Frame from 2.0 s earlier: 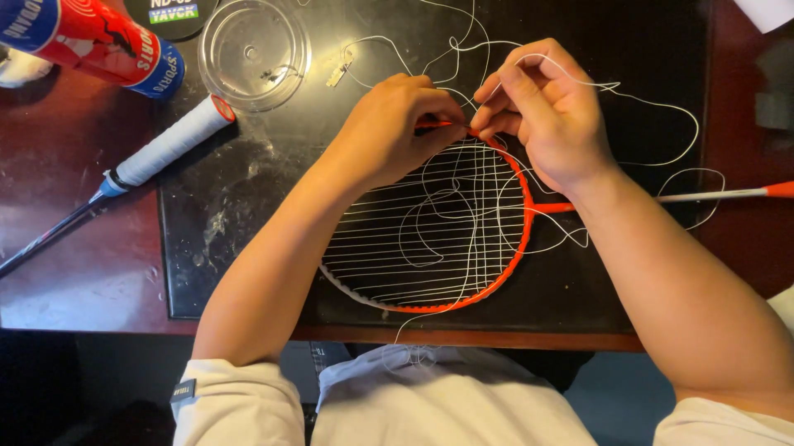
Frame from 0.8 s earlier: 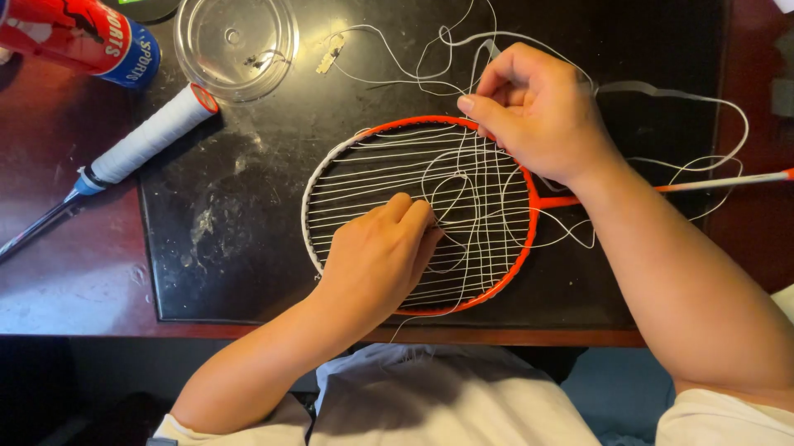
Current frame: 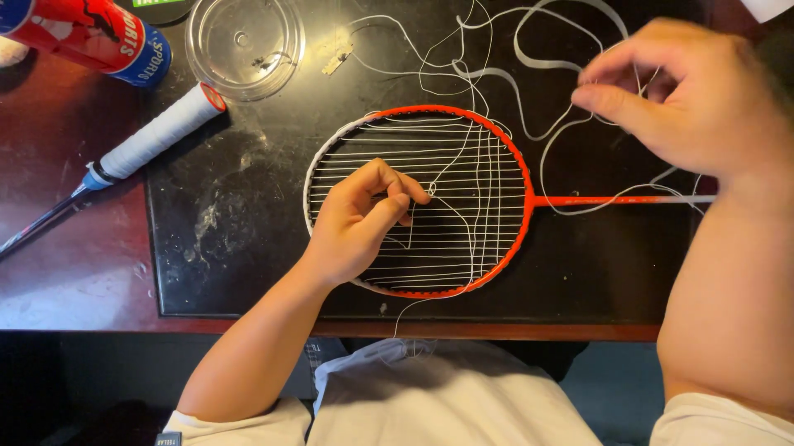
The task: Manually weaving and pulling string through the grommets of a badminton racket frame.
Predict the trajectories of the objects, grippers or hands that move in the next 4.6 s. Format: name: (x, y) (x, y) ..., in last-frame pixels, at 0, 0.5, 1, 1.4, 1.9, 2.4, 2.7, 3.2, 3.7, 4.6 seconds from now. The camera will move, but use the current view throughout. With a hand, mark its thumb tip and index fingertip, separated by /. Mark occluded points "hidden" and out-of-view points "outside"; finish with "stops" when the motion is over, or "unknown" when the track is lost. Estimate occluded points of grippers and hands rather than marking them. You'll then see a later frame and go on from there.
long white racket string: (474, 130) (453, 148) (439, 182) (445, 175) (437, 171) (448, 163) (451, 163) (448, 177) stops
left hand: (404, 197)/(399, 202) (396, 198)/(386, 207) (393, 176)/(384, 183) (435, 194)/(435, 185) (431, 187)/(424, 186) (417, 171)/(429, 164) (422, 179)/(438, 160) (434, 189)/(434, 177) (434, 203)/(439, 184) (435, 192)/(434, 169)
right hand: (583, 97)/(593, 77) (443, 201)/(435, 178) (449, 192)/(448, 183) (459, 183)/(462, 176) (458, 180)/(448, 145) (476, 235)/(490, 202) (480, 198)/(455, 149) (466, 184)/(459, 178) (461, 192)/(460, 188) (458, 181)/(458, 181)

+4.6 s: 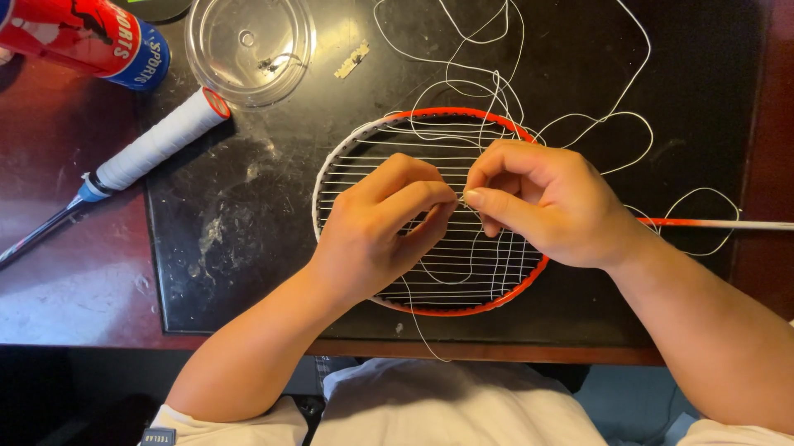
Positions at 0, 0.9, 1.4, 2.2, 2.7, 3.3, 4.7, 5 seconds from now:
long white racket string: (464, 196) (461, 197) (462, 215) (467, 213) (470, 183) (473, 197) (489, 167) (501, 146)
left hand: (449, 214)/(450, 192) (438, 196)/(447, 173) (436, 210)/(451, 177) (452, 208)/(457, 201) (445, 192)/(440, 192) (439, 198)/(456, 186) (421, 273)/(426, 260) (397, 361)/(418, 307)
right hand: (474, 200)/(473, 199) (483, 212)/(472, 192) (492, 222)/(469, 207) (490, 240)/(490, 242) (494, 259)/(524, 240) (490, 210)/(483, 192) (506, 164)/(514, 165) (517, 198)/(517, 140)

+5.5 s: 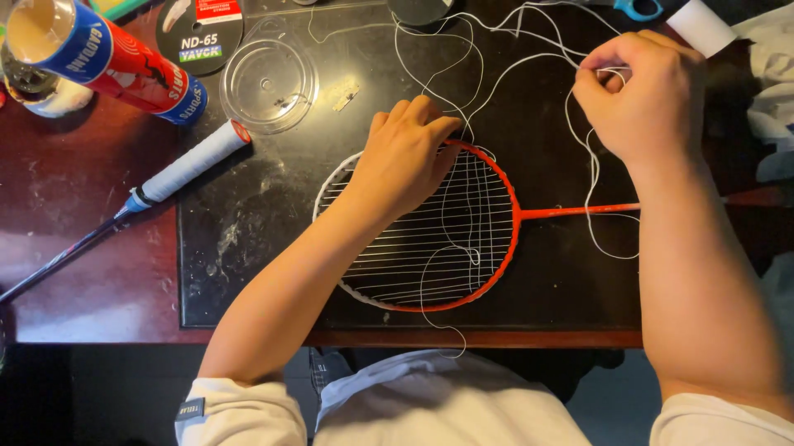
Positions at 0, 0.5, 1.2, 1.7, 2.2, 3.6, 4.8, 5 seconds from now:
long white racket string: (521, 87) (502, 90) (474, 97) (458, 102) (474, 109) (481, 110) (463, 99) (460, 112)
left hand: (456, 150)/(457, 129) (461, 129)/(451, 125) (464, 138)/(457, 128) (441, 106)/(435, 97) (460, 148)/(454, 139) (461, 138)/(447, 132) (448, 113)/(442, 109) (428, 87)/(430, 91)
right hand: (584, 77)/(588, 79) (493, 156)/(503, 153) (474, 102)/(472, 99) (453, 152)/(448, 140) (506, 86)/(502, 78) (493, 93)/(493, 90) (467, 123)/(459, 114) (452, 157)/(453, 151)

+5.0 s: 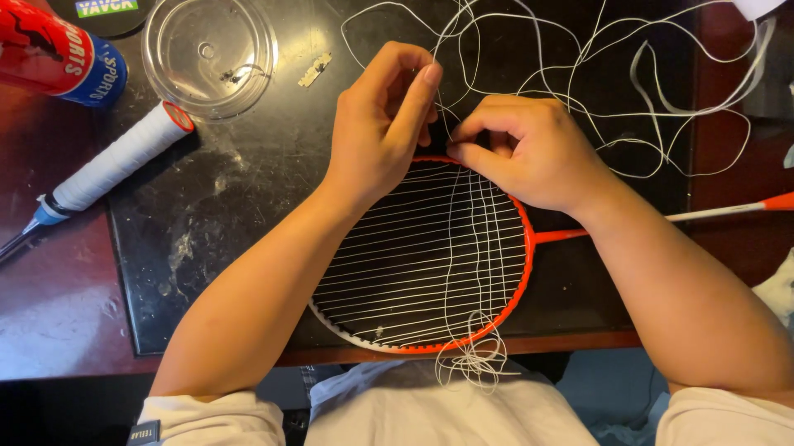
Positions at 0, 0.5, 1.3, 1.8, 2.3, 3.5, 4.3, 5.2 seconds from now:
long white racket string: (471, 99) (476, 99) (480, 112) (496, 105) (467, 113) (512, 111) (476, 103) (514, 102)
left hand: (436, 70)/(436, 74) (469, 122)/(463, 111) (467, 116)/(472, 108) (466, 111)/(466, 92) (435, 77)/(441, 71) (493, 156)/(477, 135) (445, 85)/(457, 83) (472, 110)/(469, 100)
right hand: (458, 152)/(460, 143) (498, 99)/(481, 81) (490, 110)/(472, 91) (516, 80)/(512, 77) (462, 175)/(448, 142) (575, 38)/(578, 27) (494, 106)/(491, 103) (529, 73)/(528, 62)

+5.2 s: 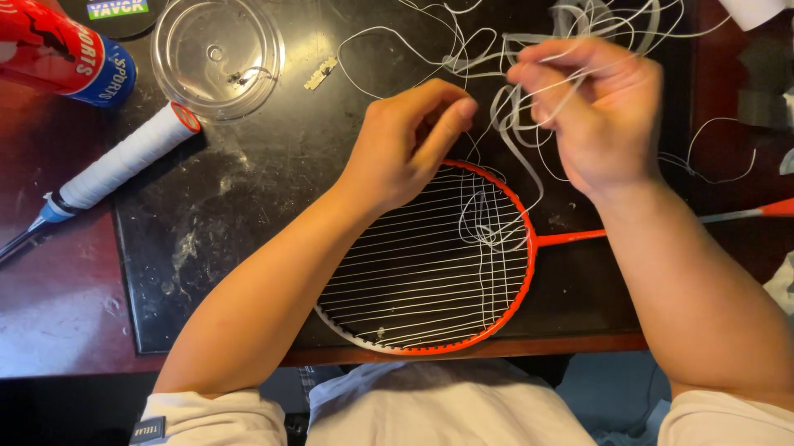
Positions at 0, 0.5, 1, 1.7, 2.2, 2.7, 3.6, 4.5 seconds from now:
long white racket string: (515, 105) (491, 87) (534, 86) (499, 64) (478, 75) (527, 55) (565, 73) (522, 98)
left hand: (473, 113)/(470, 103) (455, 95)/(456, 93) (480, 146)/(470, 136) (466, 113)/(460, 101) (454, 87)/(455, 88) (484, 145)/(480, 129) (483, 135)/(476, 125) (475, 128)/(467, 121)
right hand: (530, 77)/(529, 66) (475, 159)/(462, 136) (547, 70)/(550, 54) (540, 74)/(549, 64) (487, 123)/(508, 105) (562, 67)/(560, 65) (541, 74)/(533, 68) (522, 89)/(517, 70)

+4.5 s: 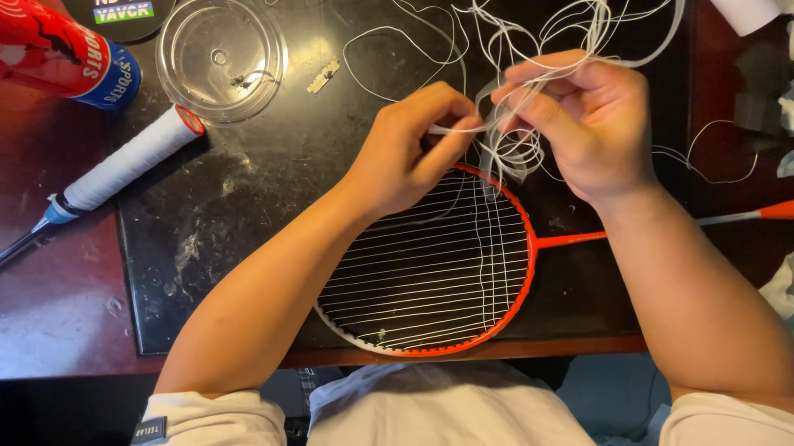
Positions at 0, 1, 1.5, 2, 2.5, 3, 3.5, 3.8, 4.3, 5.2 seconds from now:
orange and white badminton racket: (443, 256) (443, 256) (443, 256) (451, 263) (439, 295) (437, 255) (437, 238) (434, 235) (440, 232) (440, 232)
long white racket string: (521, 105) (530, 93) (523, 90) (553, 140) (553, 140) (553, 140) (520, 136) (520, 127) (521, 129) (524, 133)
left hand: (475, 135)/(467, 128) (462, 92)/(451, 78) (473, 105)/(446, 111) (432, 103)/(418, 87) (405, 175)/(466, 184) (350, 156)/(350, 132) (469, 266)/(486, 248) (458, 251)/(479, 231) (476, 216)/(479, 201) (466, 188)/(469, 192)
right hand: (520, 97)/(516, 78) (546, 72)/(550, 33) (637, 98)/(662, 92) (571, 260)/(574, 238) (640, 310)/(613, 288) (569, 257)/(555, 246) (558, 239)/(546, 219) (560, 235)/(552, 221) (491, 242)/(498, 227) (480, 252)/(485, 239)

